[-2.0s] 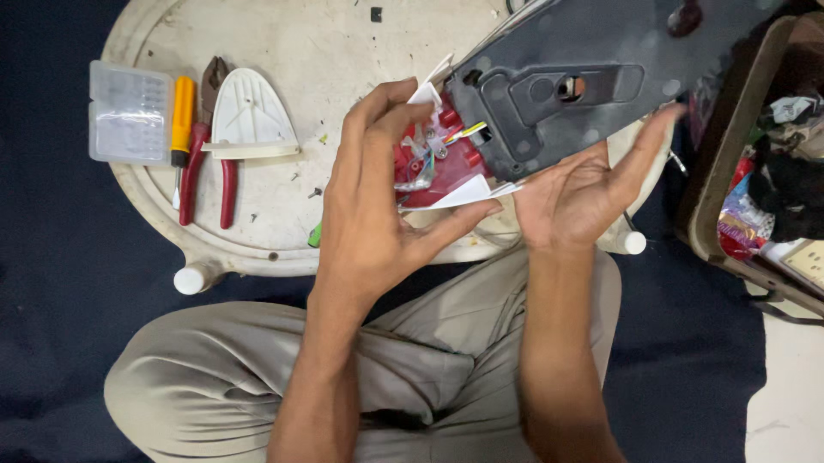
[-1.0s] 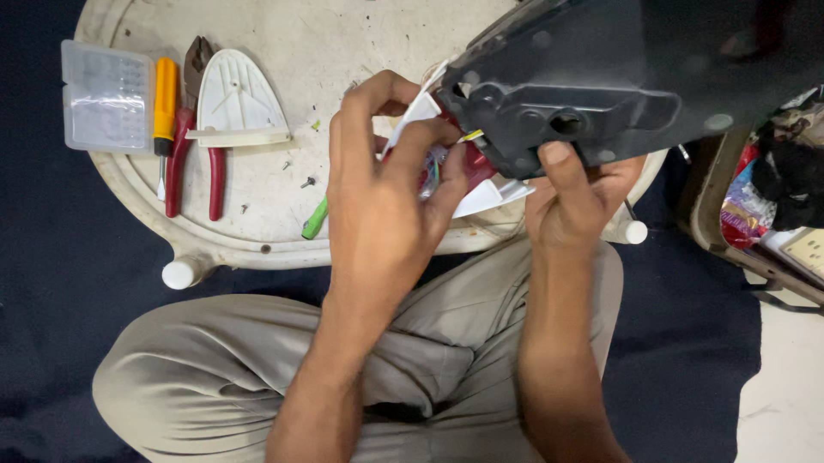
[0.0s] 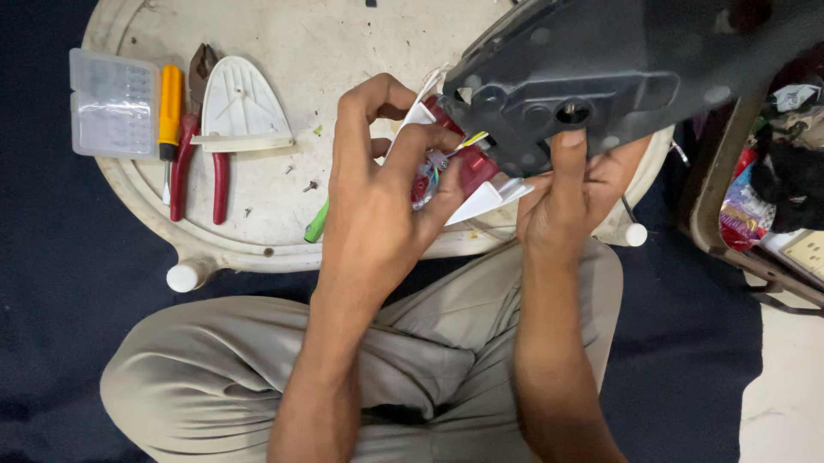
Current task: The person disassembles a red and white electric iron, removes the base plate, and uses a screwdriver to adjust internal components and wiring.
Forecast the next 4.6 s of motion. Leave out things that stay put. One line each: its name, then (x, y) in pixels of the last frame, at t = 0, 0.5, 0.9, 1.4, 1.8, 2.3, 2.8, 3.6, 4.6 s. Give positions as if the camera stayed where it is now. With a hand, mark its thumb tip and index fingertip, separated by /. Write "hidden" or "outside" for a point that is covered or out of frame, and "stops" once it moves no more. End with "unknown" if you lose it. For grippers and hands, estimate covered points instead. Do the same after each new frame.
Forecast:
red and white iron body: (461, 161) (467, 158) (440, 151) (434, 138) (347, 139) (460, 186) (451, 185) (456, 149) (415, 146)
black plastic iron cover: (605, 80) (594, 57) (584, 52) (594, 57) (568, 68) (253, 75) (346, 53) (516, 62) (434, 66)
metal iron soleplate: hidden hidden hidden hidden hidden (582, 49) (585, 57) (614, 59) (587, 65)
left hand: (460, 167)/(449, 137) (467, 154)/(453, 133) (349, 115)/(374, 98) (439, 138)/(373, 51) (535, 166)/(417, 44) (415, 166)/(376, 134) (449, 152)/(365, 82) (423, 128)/(445, 82) (413, 128)/(378, 84)
right hand: (571, 131)/(629, 85) (597, 84)/(590, 56) (641, 103)/(593, 66) (640, 131)/(613, 86) (568, 159)/(568, 88) (539, 112)/(569, 70) (554, 116)/(583, 78) (591, 92)/(596, 52) (570, 111)/(577, 79)

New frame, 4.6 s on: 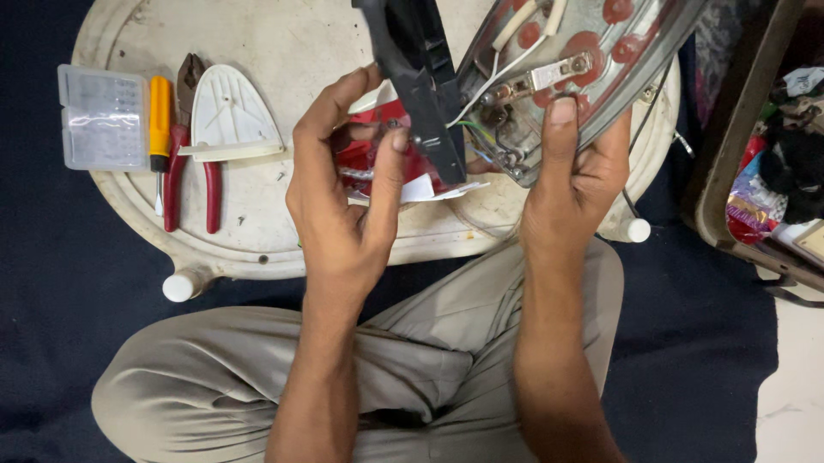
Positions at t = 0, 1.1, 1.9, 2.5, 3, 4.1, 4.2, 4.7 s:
red and white iron body: (399, 154) (436, 178) (450, 137) (447, 158) (443, 187) (426, 99) (424, 101) (443, 111)
black plastic iron cover: (415, 71) (459, 83) (635, 83) (605, 105) (594, 158) (459, 306) (458, 310) (451, 310)
metal iron soleplate: (579, 64) (595, 60) (540, 13) (512, 22) (575, 26) (644, 78) (642, 79) (652, 111)
left hand: (396, 137)/(356, 92) (428, 160)/(437, 121) (390, 134)/(350, 92) (550, 214)/(398, 64) (531, 227)/(412, 60) (436, 194)/(411, 171) (439, 202)/(413, 177) (427, 187)/(411, 175)
right hand: (561, 113)/(569, 78) (568, 116)/(594, 68) (602, 122)/(617, 90) (590, 143)/(585, 106) (568, 109)/(572, 61) (601, 155)/(621, 97) (601, 158)/(613, 105) (595, 186)/(629, 133)

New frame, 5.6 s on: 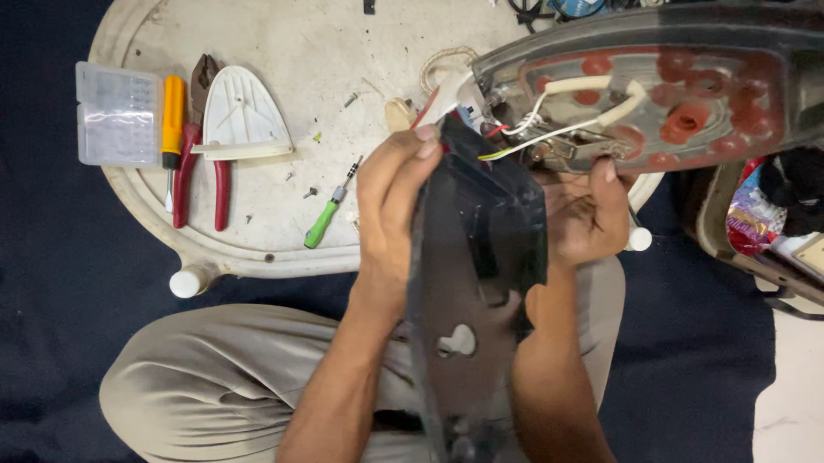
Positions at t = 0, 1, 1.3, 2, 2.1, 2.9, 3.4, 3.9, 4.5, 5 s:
red and white iron body: (451, 103) (425, 65) (427, 65) hidden hidden hidden hidden (445, 63) hidden hidden
black plastic iron cover: (470, 289) (347, 226) (351, 222) (320, 194) (320, 194) (314, 185) (315, 171) (327, 134) (345, 130) (336, 117)
metal iron soleplate: (650, 96) (574, 62) (577, 62) (567, 68) (567, 65) (566, 67) (567, 69) (571, 56) (554, 48) (557, 40)
left hand: (450, 179)/(430, 145) (420, 175)/(382, 128) (419, 185)/(387, 140) (424, 194)/(400, 149) (426, 196)/(402, 151) (459, 222)/(450, 176) (473, 224)/(464, 181) (477, 215)/(433, 144) (501, 186)/(432, 125) (490, 182)/(457, 128)
right hand: (609, 166)/(601, 129) (533, 127)/(600, 75) (537, 120)/(601, 69) (548, 129)/(599, 71) (550, 124)/(602, 64) (553, 130)/(597, 79) (549, 132)/(600, 79) (555, 119)/(597, 65) (551, 105)/(601, 51) (556, 93)/(598, 44)

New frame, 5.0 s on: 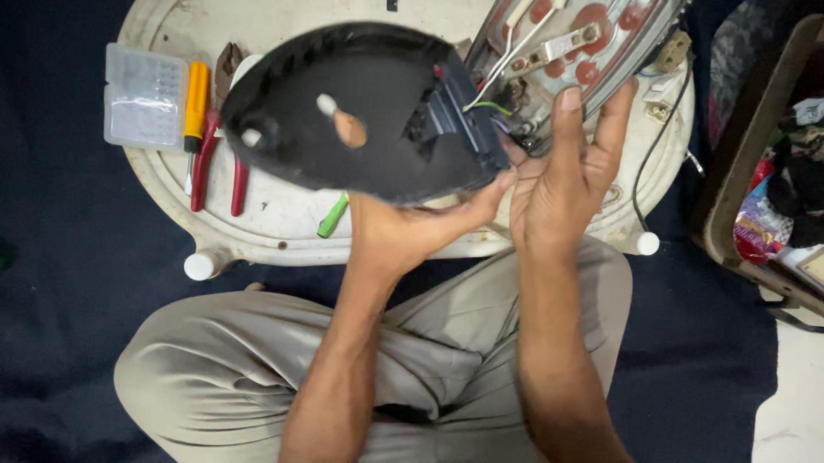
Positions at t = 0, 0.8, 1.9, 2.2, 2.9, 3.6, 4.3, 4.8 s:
red and white iron body: hidden (502, 166) (428, 141) hidden hidden hidden (434, 181) (416, 178)
black plastic iron cover: (358, 116) (398, 159) (469, 105) (371, 192) (366, 184) (363, 177) (343, 75) (331, 73)
metal iron soleplate: (573, 49) (564, 61) (562, 44) (557, 59) (557, 57) stops
left hand: (505, 184)/(475, 130) (493, 222)/(446, 146) (511, 197)/(397, 57) (488, 226)/(390, 98) (502, 217)/(443, 125) (501, 206)/(483, 150) (489, 191)/(424, 124) (468, 189)/(401, 118)
right hand: (570, 100)/(612, 54) (553, 125)/(600, 79) (554, 112)/(594, 62) (547, 124)/(589, 78) (561, 118)/(599, 69) (558, 115)/(584, 74) (561, 107)/(555, 75) (557, 103)/(556, 68)

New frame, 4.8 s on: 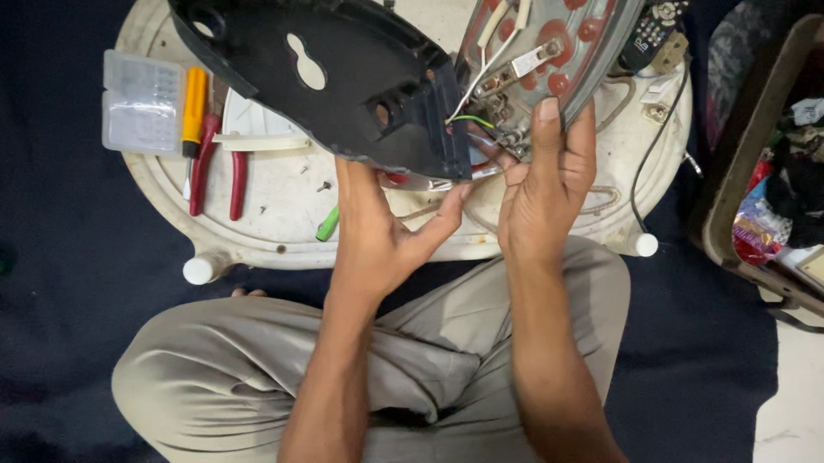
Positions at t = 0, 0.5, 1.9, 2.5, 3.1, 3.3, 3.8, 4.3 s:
red and white iron body: (412, 180) (406, 141) (397, 146) (393, 118) (412, 108) (409, 110) (386, 132) (388, 129)
black plastic iron cover: (324, 77) (403, 71) (394, 60) (444, 64) (483, 61) (468, 55) (409, 22) outside
metal iron soleplate: (547, 54) (573, 54) (558, 55) (560, 64) (578, 68) (571, 66) (545, 44) (546, 17)
green-handled screwdriver: (331, 221) (336, 207) (451, 215) (460, 199) (480, 195) (482, 190) (478, 207) (499, 201)
left hand: (463, 191)/(395, 121) (332, 169)/(333, 145) (457, 241)/(438, 207) (469, 231)/(456, 190) (477, 219)/(467, 184) (475, 218)/(465, 186) (462, 229)/(449, 196) (461, 219)/(456, 200)
right hand: (551, 105)/(550, 70) (574, 103)/(584, 66) (565, 86)/(549, 61) (570, 92)/(552, 58) (584, 91)/(562, 63) (577, 95)/(557, 71) (540, 102)/(528, 70) (540, 97)/(508, 85)

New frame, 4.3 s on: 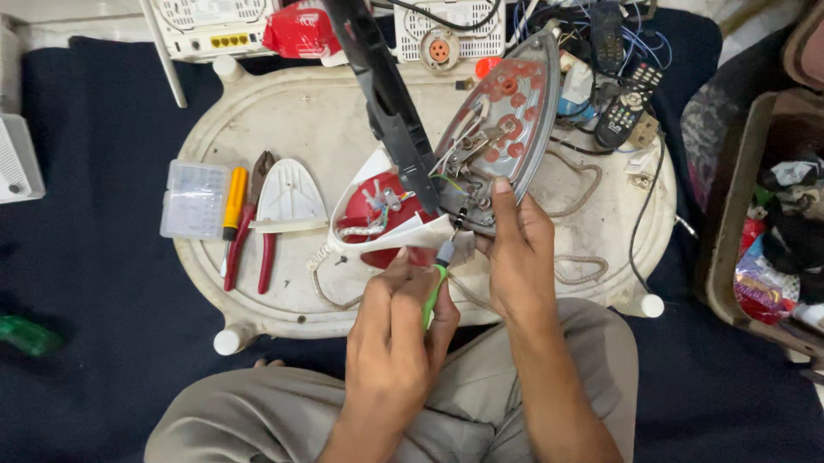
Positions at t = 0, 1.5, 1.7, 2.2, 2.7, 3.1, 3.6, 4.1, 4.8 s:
red and white iron body: (384, 216) (380, 220) (380, 219) (395, 195) (389, 163) (366, 164) (390, 155) (377, 166) (393, 162)
black plastic iron cover: (384, 96) (394, 115) (393, 117) (448, 103) (521, 211) (482, 251) (499, 238) (485, 216) (497, 234)
metal iron soleplate: (500, 129) (492, 132) (491, 131) (525, 134) (475, 234) (415, 240) (432, 236) (425, 239) (416, 227)
green-handled screwdriver: (440, 268) (440, 272) (439, 273) (423, 279) (395, 248) (372, 206) (405, 240) (415, 250) (447, 252)
left hand: (436, 285)/(425, 270) (447, 286)/(426, 274) (447, 286)/(426, 274) (426, 300)/(404, 280) (410, 266)/(380, 229) (375, 225)/(369, 190) (388, 263)/(397, 213) (398, 268)/(409, 227) (444, 291)/(432, 226)
right hand: (503, 186)/(479, 177) (501, 184)/(474, 180) (500, 184)/(474, 179) (519, 187)/(503, 177) (483, 233)/(462, 218) (445, 252)/(417, 241) (474, 252)/(444, 242) (471, 285)/(483, 248) (458, 249)/(454, 236)

